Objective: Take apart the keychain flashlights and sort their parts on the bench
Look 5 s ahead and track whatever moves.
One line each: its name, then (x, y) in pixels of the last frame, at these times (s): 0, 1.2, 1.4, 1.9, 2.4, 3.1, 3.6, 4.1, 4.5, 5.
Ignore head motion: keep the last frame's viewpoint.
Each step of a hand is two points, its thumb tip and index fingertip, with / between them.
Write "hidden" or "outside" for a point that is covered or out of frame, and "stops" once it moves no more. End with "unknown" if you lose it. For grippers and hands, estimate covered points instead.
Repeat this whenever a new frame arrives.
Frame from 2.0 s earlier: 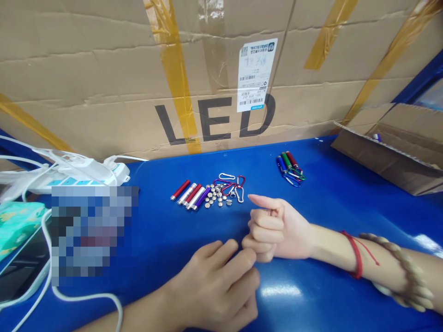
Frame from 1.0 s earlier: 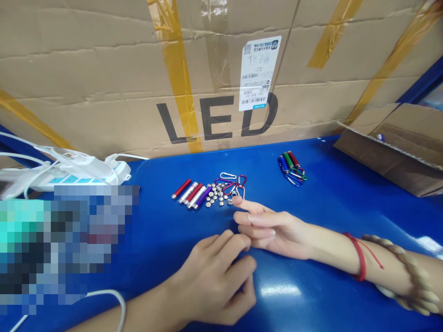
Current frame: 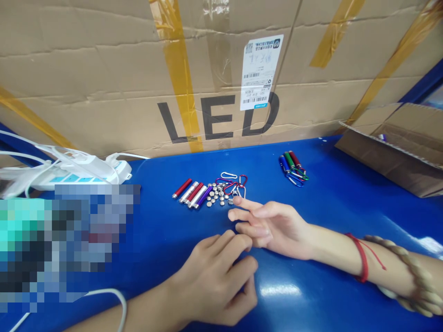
blue flashlight body: (283, 163) (283, 163) (283, 163) (283, 163) (283, 163) (283, 163) (283, 163) (283, 163) (283, 158) (272, 165)
left hand: (245, 269)/(252, 269) (254, 287)/(260, 284) (246, 271)/(256, 272) (244, 271)/(252, 273) (246, 278)/(254, 280) (246, 278)/(255, 280) (244, 278)/(254, 282) (243, 275)/(257, 279) (247, 274)/(257, 281) (246, 272)/(255, 279)
right hand: (254, 218)/(237, 203) (332, 243)/(293, 235) (271, 230)/(261, 220) (242, 233)/(232, 221) (235, 230)/(231, 221) (234, 233)/(227, 225) (232, 231)/(226, 227) (255, 177)/(248, 173) (280, 172)/(287, 167) (282, 169)/(288, 169)

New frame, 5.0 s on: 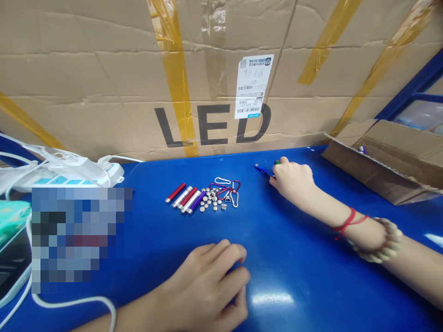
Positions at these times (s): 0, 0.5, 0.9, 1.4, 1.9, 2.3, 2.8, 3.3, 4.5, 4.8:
blue flashlight body: (263, 172) (222, 186) (218, 240) (212, 230) (203, 231) (200, 233) (202, 228) (203, 234) (193, 233) hidden
blue carabiner clip: hidden (244, 189) (243, 232) (236, 223) (229, 217) (226, 220) (222, 225) (219, 220) (218, 219) (223, 229)
silver flashlight end cap: hidden (235, 186) (228, 234) (221, 222) (214, 218) (215, 218) (215, 218) (216, 220) hidden hidden
left hand: (236, 277)/(244, 284) (218, 233)/(216, 206) (225, 235)/(228, 236) (222, 226)/(224, 219) (216, 222)/(219, 222) (215, 221)/(218, 220) (216, 221)/(222, 216) (222, 224)/(224, 236) (211, 217)/(215, 233) (213, 218)/(218, 235)
right hand: (273, 176)/(278, 176) (241, 190)/(243, 188) (232, 243)/(222, 234) (235, 226)/(220, 220) (232, 224)/(223, 218) (235, 223)/(222, 215) (233, 225)/(234, 228) (230, 232)/(226, 226) (234, 217)/(226, 222) (228, 231)/(217, 218)

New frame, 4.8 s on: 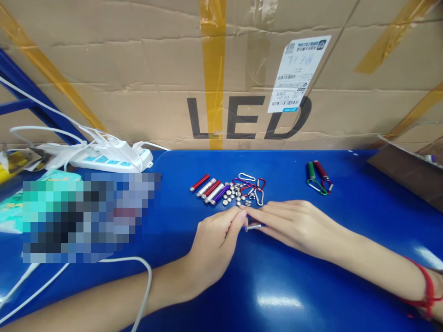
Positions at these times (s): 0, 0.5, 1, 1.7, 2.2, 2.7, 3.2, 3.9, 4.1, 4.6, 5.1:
blue flashlight body: hidden hidden hidden hidden (237, 226) (243, 228) (245, 230) (241, 227) stops
blue carabiner clip: (254, 224) (257, 229) (258, 229) (256, 227) (263, 206) (260, 208) (259, 197) (258, 189) (258, 186) (251, 191) (251, 191)
left hand: (242, 212)/(244, 229) (244, 219)/(244, 232) (245, 219)/(238, 236) (246, 221)/(240, 237) (245, 218)/(250, 224) (251, 223)/(251, 234) (254, 226)/(252, 232) (250, 221)/(252, 223) (249, 221)/(252, 221) (250, 221)/(252, 223) (251, 223)/(252, 219)
right hand: (257, 227)/(245, 212) (253, 231)/(258, 229) (255, 235)/(252, 225) (255, 228)/(252, 227) (262, 213)/(254, 205) (265, 214)/(253, 208) (260, 203)/(253, 202) (267, 191)/(256, 180) (268, 188)/(257, 178) (265, 190)/(257, 183) (252, 210)/(246, 215)

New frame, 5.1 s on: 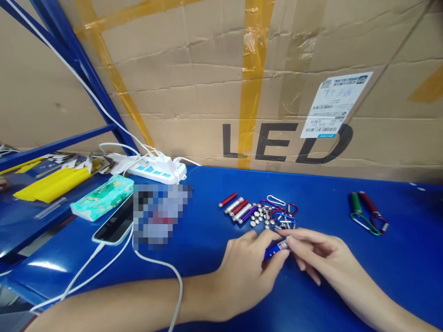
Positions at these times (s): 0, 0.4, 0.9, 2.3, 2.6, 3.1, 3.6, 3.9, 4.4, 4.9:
blue flashlight body: (273, 250) (273, 246) (272, 247) (255, 206) (248, 206) (242, 201) (230, 193) (232, 197) (229, 200) (229, 200)
silver flashlight end cap: (284, 244) (285, 243) (284, 243) (290, 221) (288, 221) (289, 226) (280, 245) (277, 238) (280, 230) (280, 232)
left hand: (283, 251)/(283, 246) (280, 249)/(285, 242) (279, 248)/(285, 247) (257, 208)/(264, 204) (253, 214)/(265, 211) (238, 206)/(260, 197) (223, 195)/(235, 189) (235, 197)/(239, 192) (319, 322)/(331, 322) (300, 300)/(318, 310)
right hand: (285, 237)/(276, 240) (286, 238)/(276, 238) (287, 241)/(274, 241) (297, 222)/(290, 221) (295, 225)/(287, 224) (294, 226)/(285, 226) (284, 248)/(278, 247) (284, 244)/(274, 242) (285, 237)/(278, 237) (287, 232)/(282, 231)

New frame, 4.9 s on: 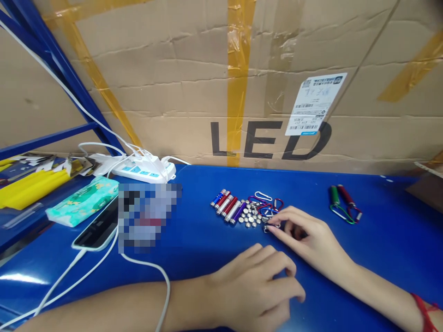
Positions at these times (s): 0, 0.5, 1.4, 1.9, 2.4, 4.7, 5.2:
silver flashlight end cap: (267, 227) (267, 228) (267, 224) (265, 221) (266, 218) (266, 223) (266, 223)
left hand: (283, 290)/(299, 298) (285, 291)/(297, 301) (287, 294)/(295, 303) (287, 293)/(295, 302) (287, 293)/(296, 302) (287, 299)/(299, 310) (287, 298)/(299, 310)
right hand: (272, 227)/(269, 226) (271, 231)/(266, 228) (272, 231)/(271, 229) (274, 229)/(266, 221) (279, 222)/(265, 212) unknown

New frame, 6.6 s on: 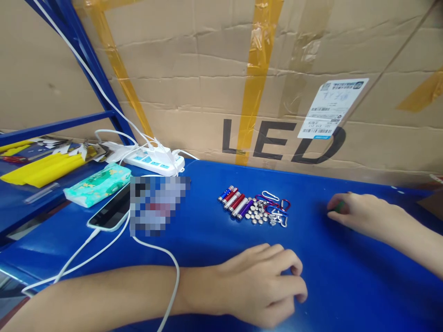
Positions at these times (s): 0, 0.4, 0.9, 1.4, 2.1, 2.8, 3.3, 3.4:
green flashlight with carabiner: (341, 206) (325, 198) (284, 254) (272, 235) (264, 230) (264, 230) (266, 236) (266, 235)
left hand: (289, 286)/(300, 299) (287, 275)/(304, 276) (307, 282)/(295, 255) (283, 238)/(286, 238) (277, 229)/(280, 226) (275, 228)/(278, 227) (279, 234)/(276, 233) (279, 234)/(276, 234)
right hand: (329, 213)/(329, 212) (330, 190)/(323, 185) (315, 238)/(307, 232) (302, 216)/(290, 209) (291, 229)/(285, 230) (296, 223)/(285, 222) (291, 226)/(282, 222) (290, 226)/(282, 223)

